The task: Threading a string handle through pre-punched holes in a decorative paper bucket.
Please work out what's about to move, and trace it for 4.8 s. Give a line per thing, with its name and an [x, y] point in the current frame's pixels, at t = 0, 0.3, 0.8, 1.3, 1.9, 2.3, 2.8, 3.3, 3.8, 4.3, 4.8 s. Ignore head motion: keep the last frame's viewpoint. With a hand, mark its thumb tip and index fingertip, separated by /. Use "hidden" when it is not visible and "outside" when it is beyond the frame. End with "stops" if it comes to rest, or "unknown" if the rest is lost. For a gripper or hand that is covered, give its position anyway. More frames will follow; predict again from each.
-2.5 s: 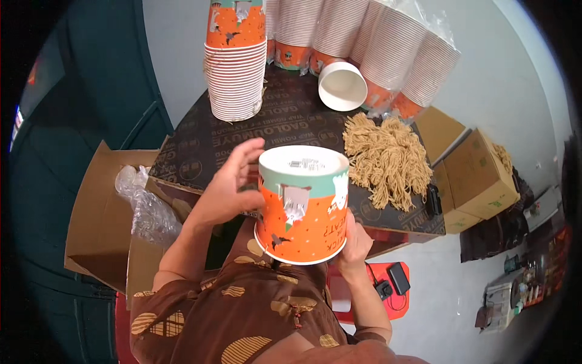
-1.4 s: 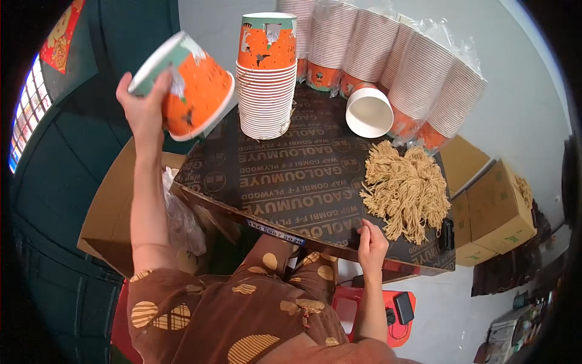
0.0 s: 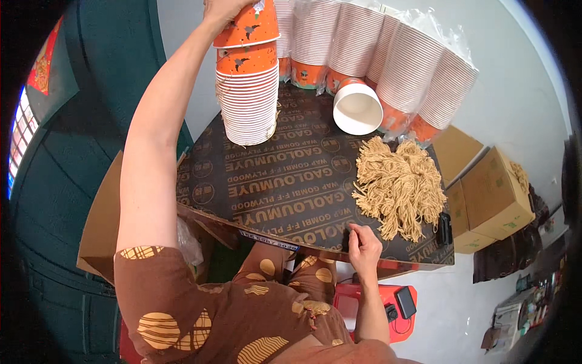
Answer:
orange and green paper bucket with string handle: [246, 20] [248, 30] [247, 41] stops
orange and green paper bucket: [357, 107] [357, 107] [357, 107] [357, 107] [357, 107] [360, 110] [360, 110] [359, 111] [357, 113] [356, 114] [357, 123]
left hand: outside [257, 12]/[218, 3] [260, 27]/[222, 9] [317, 114]/[319, 104] [335, 104]/[335, 99] [352, 91]/[355, 87] [350, 90]/[353, 86] [353, 92]/[353, 90] [349, 92]/[349, 90] [345, 95]/[348, 87] [354, 102]/[350, 99]

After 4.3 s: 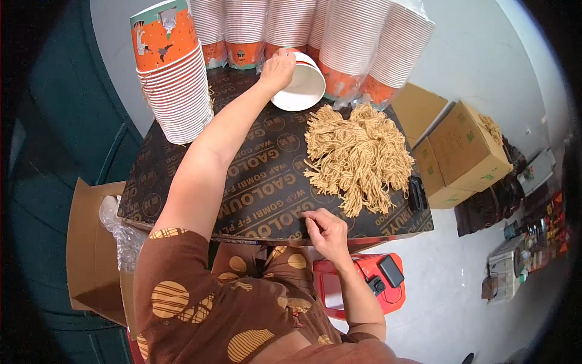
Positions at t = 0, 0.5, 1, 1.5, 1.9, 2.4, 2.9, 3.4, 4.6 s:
orange and green paper bucket: [298, 86] [300, 95] [274, 144] [267, 171] [287, 195] [299, 186] [302, 189] [292, 195] [291, 198]
left hand: [285, 68]/[287, 59] [294, 74]/[290, 71] [261, 116]/[265, 105] [252, 192]/[247, 191] [243, 192]/[234, 199] [269, 208]/[269, 190] [273, 230]/[275, 211] [249, 227]/[255, 226] [248, 224]/[253, 224]
right hand: [309, 220]/[306, 216] [308, 220]/[306, 216] [310, 217]/[308, 214] [321, 218]/[317, 213] [310, 234]/[316, 217] [300, 244]/[350, 200] [314, 235]/[349, 204] [319, 236]/[349, 203] [312, 239]/[330, 208]

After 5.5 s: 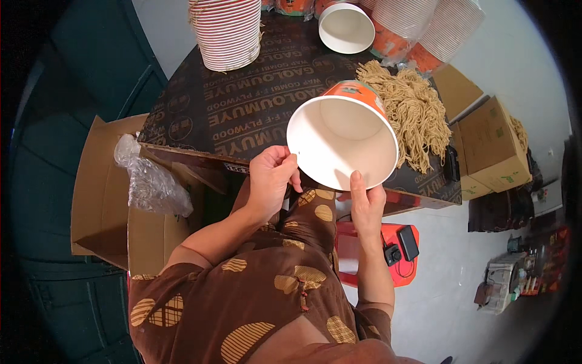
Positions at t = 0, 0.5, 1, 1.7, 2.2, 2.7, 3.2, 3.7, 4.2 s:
orange and green paper bucket: [344, 136] [348, 146] [353, 145] [357, 142] [316, 115] [325, 101] stops
left hand: [294, 155]/[299, 158] [296, 154]/[299, 152] [304, 165]/[305, 161] [307, 171]/[307, 167] [271, 143]/[267, 144] [269, 144]/[272, 140] [306, 170]/[331, 186] [221, 156]/[251, 166] [94, 189]/[91, 194]
right hand: [357, 173]/[354, 166] [315, 212]/[321, 220] [315, 170]/[314, 159] [315, 169]/[319, 165] [329, 183]/[332, 179] [355, 184]/[354, 184] [325, 197]/[326, 192] [378, 167]/[373, 166] [376, 158]/[371, 160]

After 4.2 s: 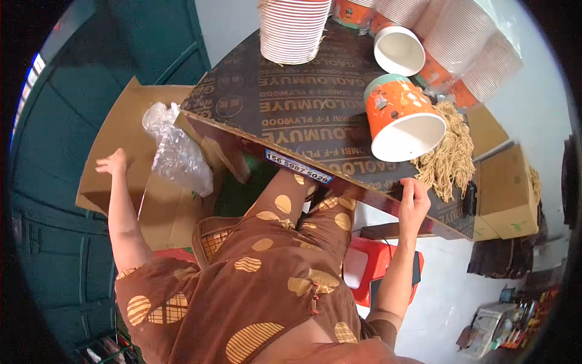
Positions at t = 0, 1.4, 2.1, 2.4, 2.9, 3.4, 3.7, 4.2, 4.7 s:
orange and green paper bucket: [403, 118] [389, 117] [362, 107] [359, 107] [367, 112] [375, 120] [376, 133] [372, 145] [360, 139]
piece of tan string: hidden hidden hidden hidden [434, 183] [409, 209] [401, 213] [393, 219] [392, 218]
left hand: [117, 144]/[113, 148] [361, 111]/[367, 89] [331, 110]/[325, 86] [332, 105]/[324, 82] [338, 117]/[319, 123] [351, 148]/[339, 153] [347, 165]/[341, 168] [336, 180]/[336, 182] [338, 173]/[344, 178]
right hand: [408, 180]/[403, 181] [405, 190]/[403, 189] [453, 171]/[453, 164] [452, 162]/[450, 152] [435, 185]/[436, 183] [374, 217]/[377, 217] [361, 221]/[362, 222] [366, 222]/[363, 226] [355, 224]/[348, 221]

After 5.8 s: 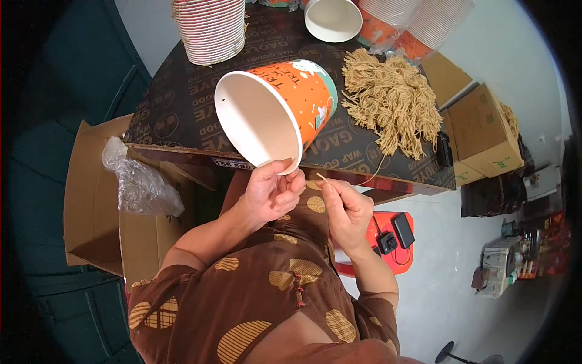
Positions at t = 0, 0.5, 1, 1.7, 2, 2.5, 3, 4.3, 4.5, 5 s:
orange and green paper bucket: [276, 113] [277, 114] [279, 117] [319, 123] [318, 120] [322, 118] [325, 119] [326, 113] [325, 112] [328, 105]
piece of tan string: [362, 184] [362, 183] [363, 183] [363, 182] [362, 182] [365, 181] [366, 181] [374, 175] [375, 173] [377, 169]
left hand: [282, 157]/[288, 175] [282, 161]/[286, 181] [284, 164]/[293, 181] [294, 167]/[298, 175] [308, 192]/[299, 192] [314, 171]/[311, 164] [315, 170]/[314, 165] [318, 159]/[321, 153] [322, 152]/[320, 150] [326, 144]/[321, 145]
right hand: [324, 187]/[321, 181] [315, 177]/[314, 179] [310, 178]/[312, 180] [321, 172]/[319, 194] [320, 169]/[318, 188] [325, 165]/[321, 183] [327, 167]/[322, 184] [342, 169]/[341, 152] [344, 166]/[346, 152] [349, 158]/[356, 145]

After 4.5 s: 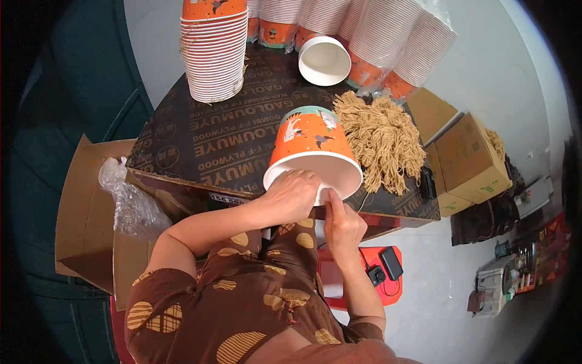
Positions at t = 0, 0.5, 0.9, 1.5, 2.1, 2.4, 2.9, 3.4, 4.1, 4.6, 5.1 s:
orange and green paper bucket: [313, 154] [316, 147] [314, 148] [326, 150] stops
piece of tan string: [359, 209] [361, 206] [360, 208] [359, 210] [360, 209] [359, 210] [341, 212] [330, 206] [316, 201] stops
left hand: [310, 191]/[308, 189] [313, 184]/[309, 184] [312, 190]/[307, 189] [322, 194]/[317, 194] stops
right hand: [330, 204]/[332, 191] [335, 196]/[342, 184] [328, 203]/[334, 188] [326, 202]/[329, 194] [330, 203]/[331, 194] [331, 203]/[332, 193] [331, 214]/[329, 216] [325, 211]/[321, 209] [329, 201]/[334, 191] [326, 196]/[327, 195] [324, 202]/[325, 202]

